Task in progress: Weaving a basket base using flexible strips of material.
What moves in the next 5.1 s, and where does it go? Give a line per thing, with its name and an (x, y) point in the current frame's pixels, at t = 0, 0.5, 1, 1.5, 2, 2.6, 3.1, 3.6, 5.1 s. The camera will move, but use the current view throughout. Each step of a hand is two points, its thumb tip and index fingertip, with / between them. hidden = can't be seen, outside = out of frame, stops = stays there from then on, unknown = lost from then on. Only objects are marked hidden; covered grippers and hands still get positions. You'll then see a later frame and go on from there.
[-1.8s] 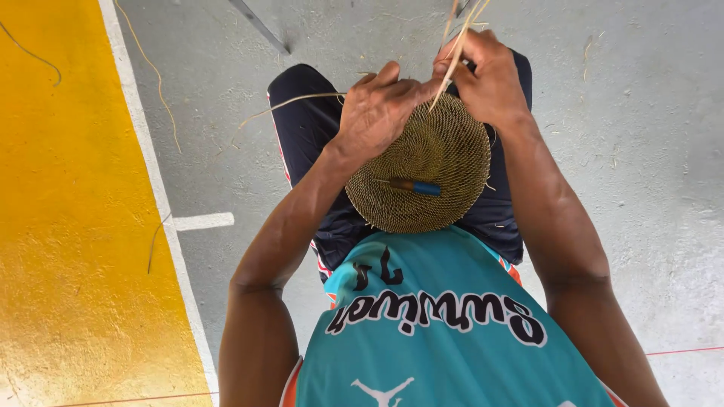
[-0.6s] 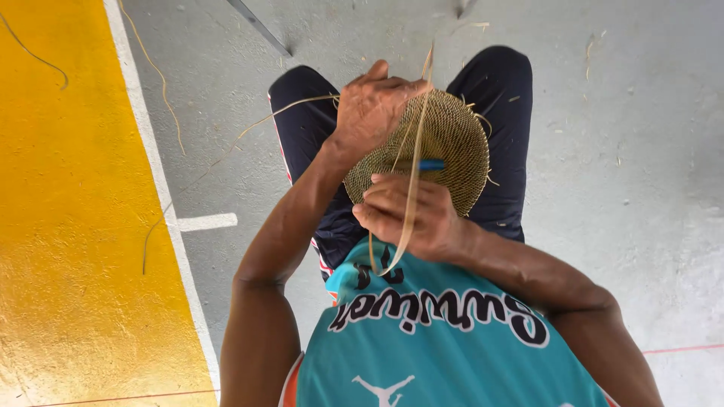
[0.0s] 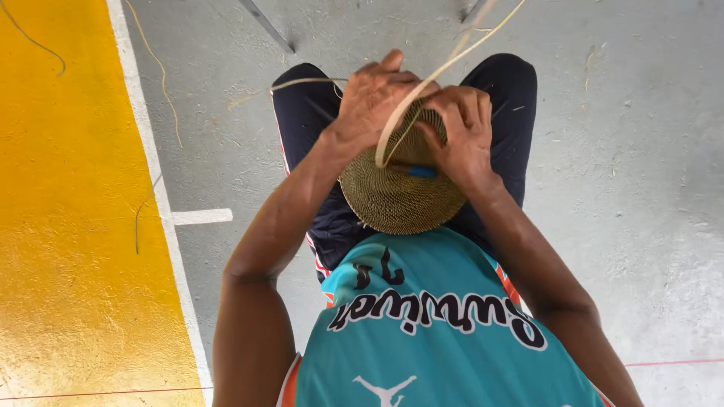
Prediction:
round woven basket base: (405, 167) (414, 166) (410, 169) (412, 157) (420, 164) (421, 158) stops
long pale weaving strip: (424, 86) (463, 32) (453, 54) (493, 206) (502, 119) (497, 133) (494, 132) (492, 127) (504, 89)
left hand: (421, 97)/(434, 85) (422, 94)/(437, 84) (419, 92)/(431, 84) (410, 86)/(426, 79) (418, 88)/(423, 70) (414, 91)/(411, 78) (415, 92)/(413, 75) (416, 90)/(412, 80) (412, 105)/(388, 92)
right hand: (424, 122)/(434, 103) (446, 69)/(452, 69) (429, 102)/(430, 96) (596, 114)/(603, 104) (426, 59)/(426, 52) (432, 73)/(436, 71) (431, 80)/(433, 75) (430, 72)/(432, 72) (441, 100)/(451, 100)

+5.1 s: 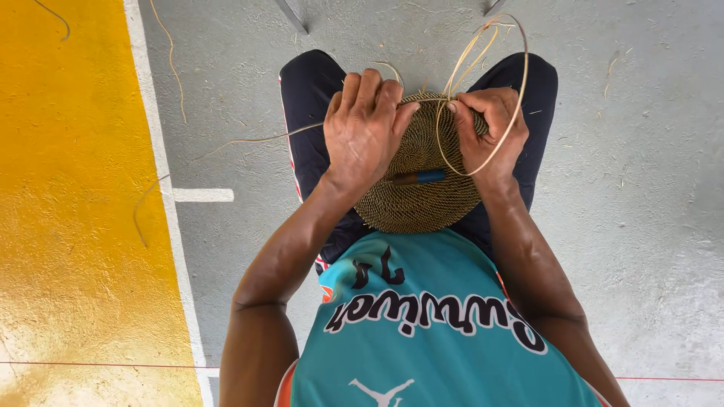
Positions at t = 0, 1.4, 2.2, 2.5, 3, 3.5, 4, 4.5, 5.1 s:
long pale weaving strip: (521, 96) (546, 130) (531, 96) (497, 95) (491, 117) (487, 162) (507, 227) (510, 186) (506, 53)
left hand: (419, 107)/(393, 92) (428, 94)/(438, 85) (429, 99)/(457, 93) (425, 98)/(452, 88) (427, 106)/(447, 88) (413, 96)/(438, 89) (424, 97)/(458, 75) (437, 96)/(430, 90) (436, 97)/(438, 88)
right hand: (451, 102)/(461, 103) (467, 84)/(470, 86) (461, 56)/(465, 54) (441, 133)/(439, 122) (415, 152)/(415, 132) (393, 208)/(387, 205) (454, 108)/(462, 96) (453, 105)/(462, 98) (467, 84)/(464, 92)

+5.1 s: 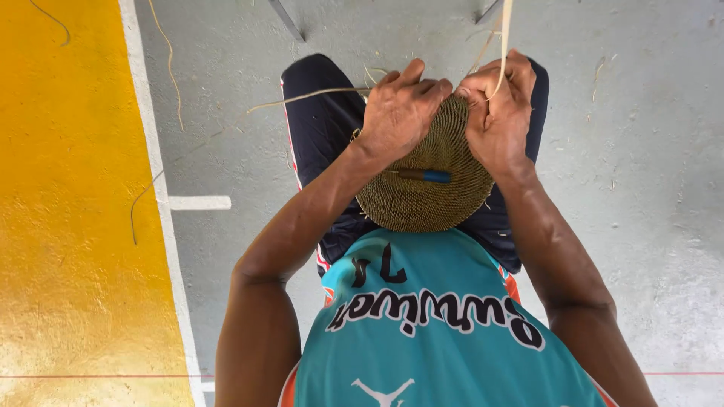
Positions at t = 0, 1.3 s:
long pale weaving strip: (503, 51) (481, 182)

